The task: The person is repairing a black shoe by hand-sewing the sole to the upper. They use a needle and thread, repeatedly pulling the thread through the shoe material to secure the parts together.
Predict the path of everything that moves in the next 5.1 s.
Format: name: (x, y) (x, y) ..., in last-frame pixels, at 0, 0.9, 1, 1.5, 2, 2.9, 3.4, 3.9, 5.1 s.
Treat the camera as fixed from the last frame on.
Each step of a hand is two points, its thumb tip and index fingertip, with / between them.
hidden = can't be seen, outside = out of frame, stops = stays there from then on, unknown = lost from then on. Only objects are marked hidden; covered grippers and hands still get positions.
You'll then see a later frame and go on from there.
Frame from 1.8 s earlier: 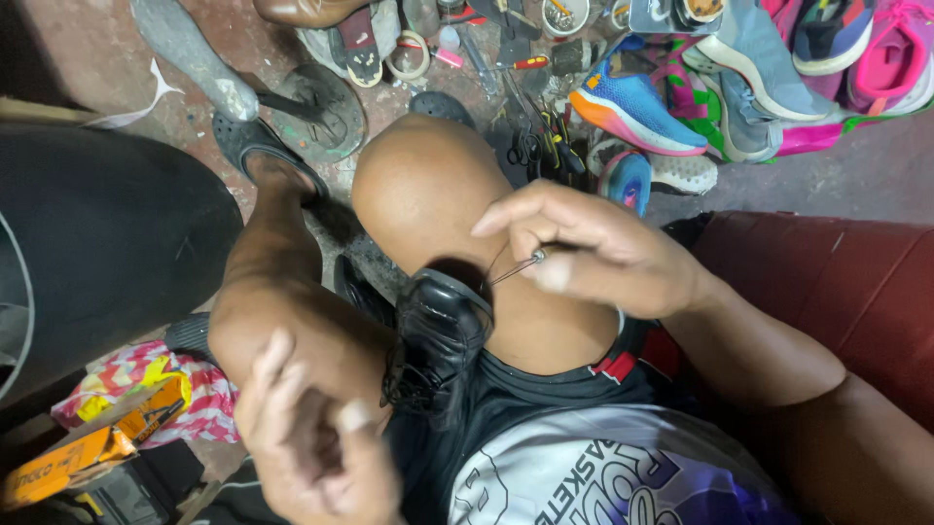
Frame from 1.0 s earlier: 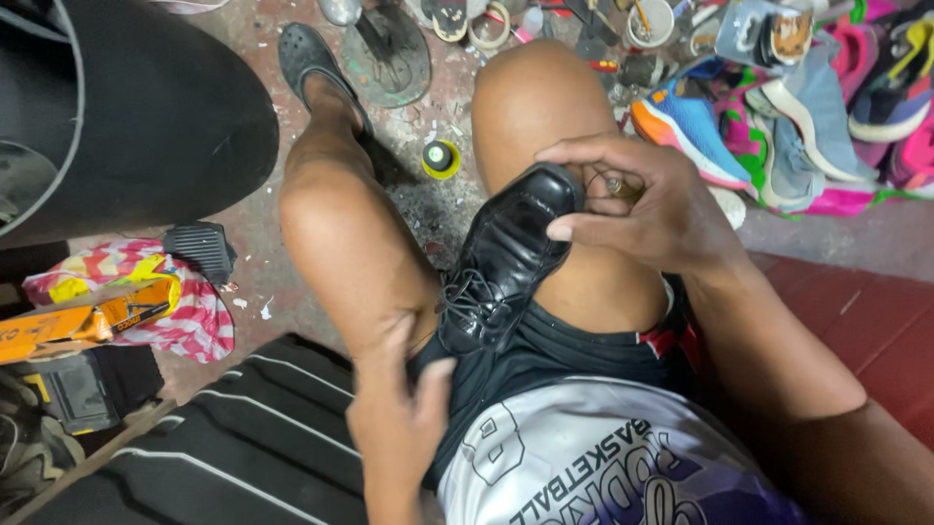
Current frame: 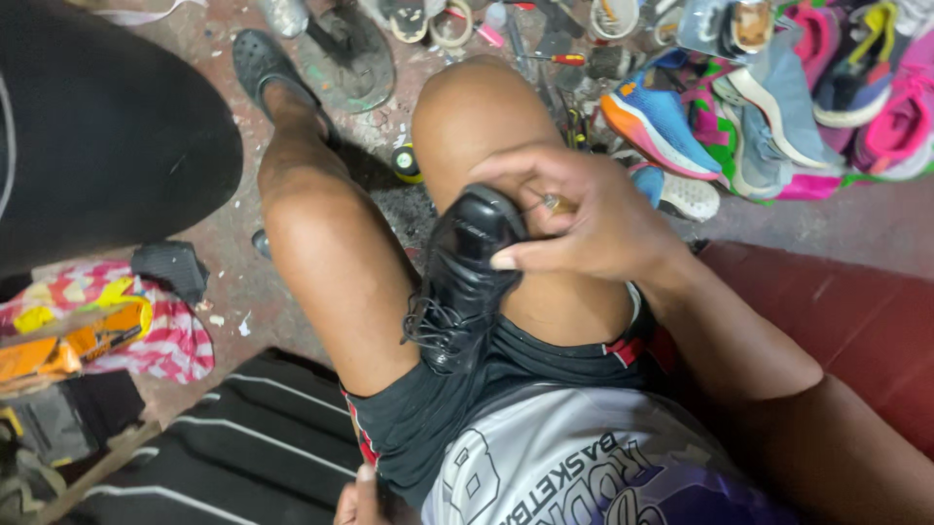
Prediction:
black leather lace-up shoe: (467, 277) (460, 263) (462, 269) (448, 292) (455, 287) (463, 293) (503, 255) (504, 232) (486, 242)
wooden-handled sewing awl: (555, 204) (546, 203) (550, 205) (588, 223) (479, 198) (498, 203) (575, 163) (544, 159) (562, 198)
black sewing thread: hidden hidden hidden (543, 181) (548, 120) (562, 122) (503, 161) (429, 211) (543, 146)
left hand: (376, 456)/(387, 488) (443, 363)/(434, 339) (448, 340)/(446, 327) (447, 325)/(448, 309) (441, 326)/(435, 311) (453, 325)/(447, 301) (417, 337)/(378, 312) (541, 237)/(469, 181) (526, 265)/(436, 179)
right hand: (507, 264)/(478, 181) (503, 262)/(477, 178) (505, 264)/(479, 180) (561, 282)/(528, 153) (465, 260)/(443, 173) (469, 251)/(469, 179) (568, 161)/(563, 190) (504, 159)/(513, 195) (566, 128)/(533, 182)

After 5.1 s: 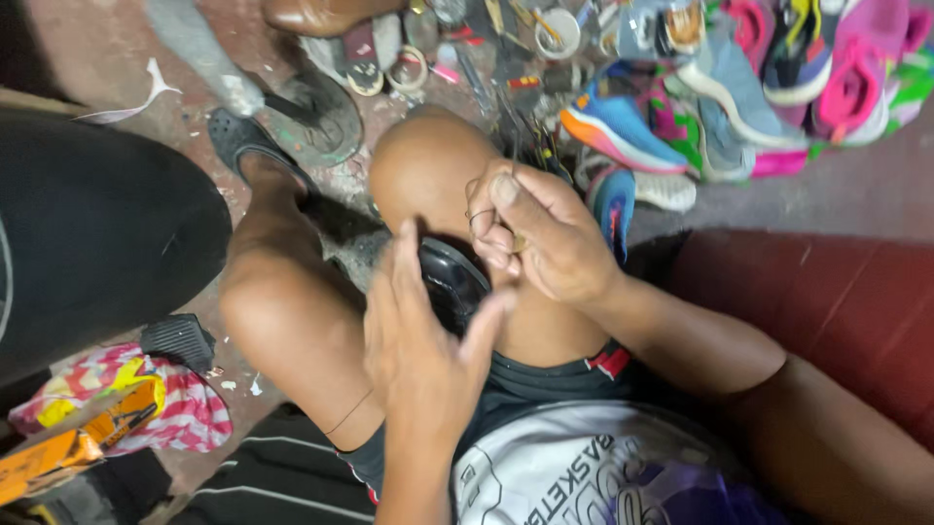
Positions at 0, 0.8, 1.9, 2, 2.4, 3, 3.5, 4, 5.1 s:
black leather lace-up shoe: (452, 289) (428, 379) (451, 344) (457, 336) (472, 322) (492, 305) (495, 301) (473, 353) (458, 326)
wooden-handled sewing awl: (517, 242) (408, 363) (462, 327) (468, 325) (495, 308) (516, 304) (524, 308) (532, 312) (550, 300)
left hand: (497, 304)/(399, 238) (385, 409)/(357, 279) (452, 347)/(417, 261) (461, 345)/(429, 254) (496, 338)/(457, 259) (518, 318)/(469, 244) (517, 309)/(467, 244) (413, 383)/(394, 360) (393, 363)/(450, 297)
right hand: (509, 180)/(489, 229) (477, 355)/(433, 341) (551, 351)/(473, 318) (563, 344)/(478, 316) (575, 342)/(510, 308) (583, 321)/(532, 296) (576, 331)/(529, 289) (556, 325)/(545, 311) (608, 339)/(570, 316)

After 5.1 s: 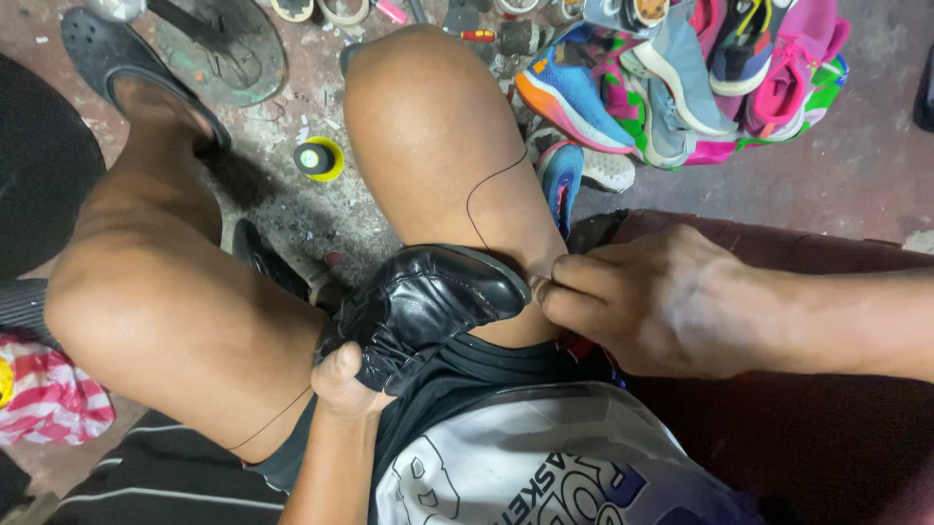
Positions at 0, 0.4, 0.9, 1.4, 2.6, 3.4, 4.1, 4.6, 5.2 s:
black leather lace-up shoe: (423, 311) (421, 311) (418, 313) (438, 286) (423, 267) (421, 258) (402, 326) (396, 324) (405, 307)
wooden-handled sewing awl: (537, 284) (536, 300) (529, 279) (596, 230) (596, 230) (596, 230) (565, 249) (543, 266) (534, 270)
left hand: (350, 355)/(410, 276) (388, 368)/(420, 284) (345, 349)/(406, 284) (284, 470)/(377, 343) (388, 371)/(373, 364) (397, 356)/(397, 354) (464, 325)/(469, 287) (419, 345)/(427, 286) (437, 307)/(471, 272)
right hand: (592, 325)/(555, 301) (561, 303)/(560, 297) (554, 280)/(553, 272) (397, 436)/(389, 349) (436, 323)/(435, 302) (395, 375)/(378, 358) (564, 298)/(549, 249) (593, 285)/(557, 255) (586, 294)/(548, 264)

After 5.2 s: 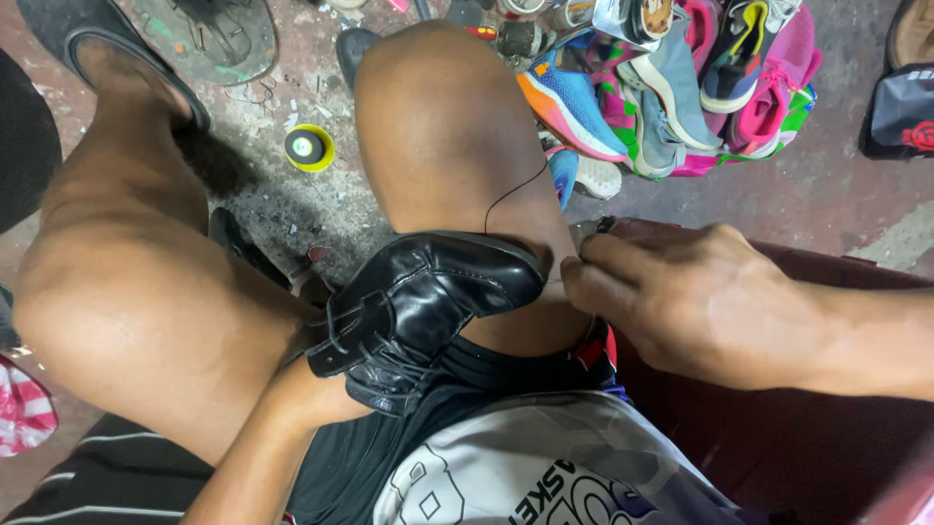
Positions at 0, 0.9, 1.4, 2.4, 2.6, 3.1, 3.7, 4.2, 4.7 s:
black leather lace-up shoe: (420, 311) (442, 330) (464, 404) (484, 318) (501, 321) (554, 289) (584, 255) stops
wooden-handled sewing awl: (560, 280) (589, 263) (583, 271) (547, 257) (539, 254) hidden hidden hidden (580, 191)
black sewing thread: (511, 191) (511, 191) (511, 191) (511, 191) (511, 191) (542, 182) (529, 184) (544, 172) (491, 186)
left hand: (463, 315)/(502, 280) (429, 347)/(438, 302) (463, 322)/(489, 267) (444, 328)/(436, 312) (474, 291)/(459, 286) (473, 275)/(439, 293) (252, 411)/(256, 380) (557, 256)/(556, 241) (418, 302)/(405, 242)
right hand: (606, 305)/(570, 273) (594, 278)/(582, 254) (598, 281)/(588, 266) (562, 285)/(558, 249) (540, 271)/(565, 240) (547, 262)/(549, 242) (590, 202)/(625, 161) (569, 263)/(601, 216) (517, 185)/(530, 173)

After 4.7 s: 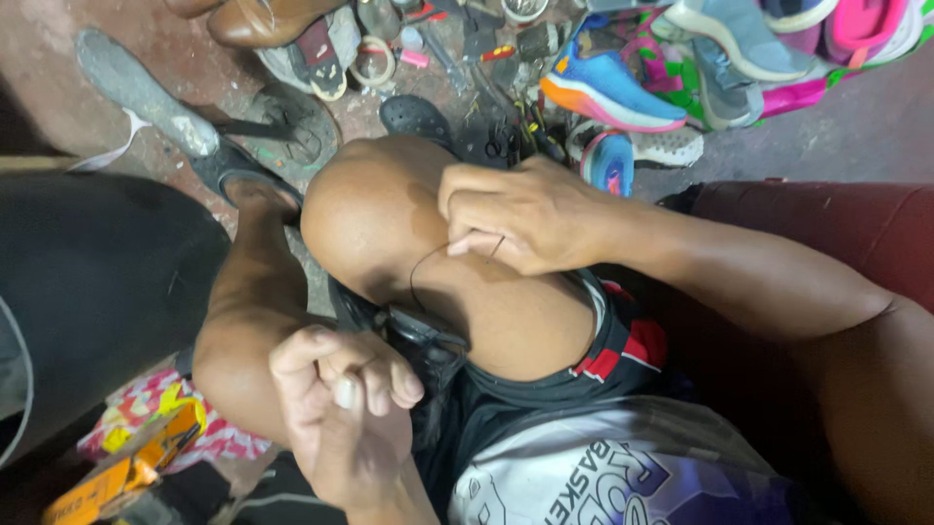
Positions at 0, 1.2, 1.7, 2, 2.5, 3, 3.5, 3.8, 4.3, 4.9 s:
black leather lace-up shoe: (425, 362) (425, 362) (425, 362) (425, 362) (425, 362) (441, 344) (461, 310) (464, 310) (447, 333) (446, 326)
wooden-handled sewing awl: (498, 246) hidden hidden hidden (487, 319) (484, 289) (505, 245) (512, 243) (496, 277) (493, 274)
black sewing thread: (420, 262) (447, 317) (453, 312) (478, 352) (442, 245) (451, 235) (340, 474) (372, 481) (379, 481) (420, 342)
left hand: (349, 382)/(331, 340) (404, 336)/(366, 287) (496, 347)/(383, 274) (490, 347)/(366, 272) (473, 342)/(336, 269) (421, 458)/(358, 418) (353, 481)/(347, 472) (378, 464)/(387, 460) (404, 461)/(396, 477) (385, 517)/outside
right hand: (461, 245)/(470, 232) (473, 327)/(472, 322) (482, 235)/(489, 220) (631, 18)/(635, 7) (519, 297)/(479, 256) (474, 356)/(417, 277) (484, 307)/(443, 248) (492, 310)/(453, 247) (463, 340)/(425, 274) (464, 335)/(424, 270)

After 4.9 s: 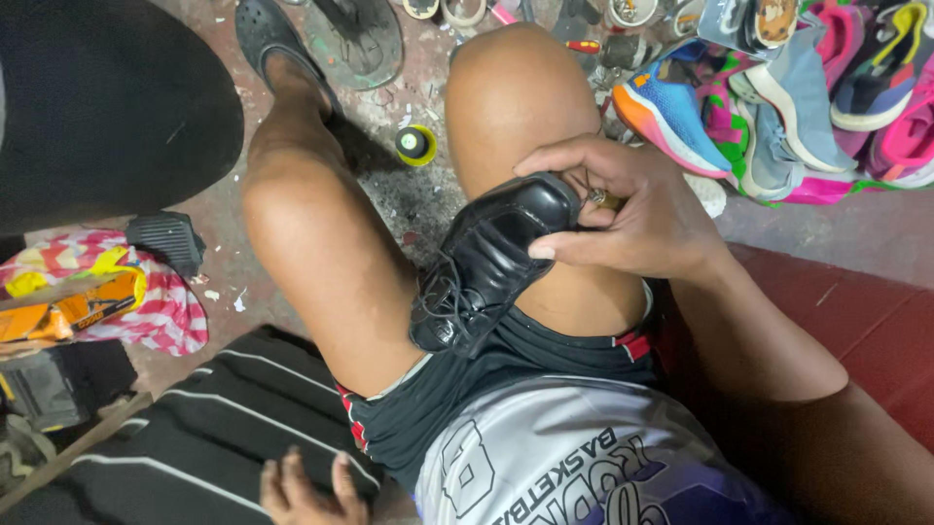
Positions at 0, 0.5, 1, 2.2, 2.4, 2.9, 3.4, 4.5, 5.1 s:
black leather lace-up shoe: (490, 260) (487, 260) (459, 284) (500, 256) (511, 238) (471, 286) (463, 320) (524, 267) (542, 247)
wooden-handled sewing awl: (603, 198) (599, 202) hidden (556, 193) (565, 185) (504, 243) (436, 308) (536, 276) hidden
black sewing thread: (509, 240) (584, 132) hidden (537, 162) stops
left hand: (339, 448)/(293, 445) (431, 330)/(440, 349) (424, 316)/(436, 306) (352, 360)/(319, 344) (463, 306)/(360, 239) (457, 303)/(416, 188) (444, 334)/(445, 221) (536, 300)/(520, 218) (562, 286)/(544, 209)
right hand: (543, 254)/(529, 174) (539, 268)/(519, 150) (549, 309)/(532, 149) (495, 263)/(495, 182) (524, 223)/(504, 158) (559, 226)/(539, 198) (506, 315)/(466, 293) (616, 315)/(550, 274) (628, 308)/(591, 266)

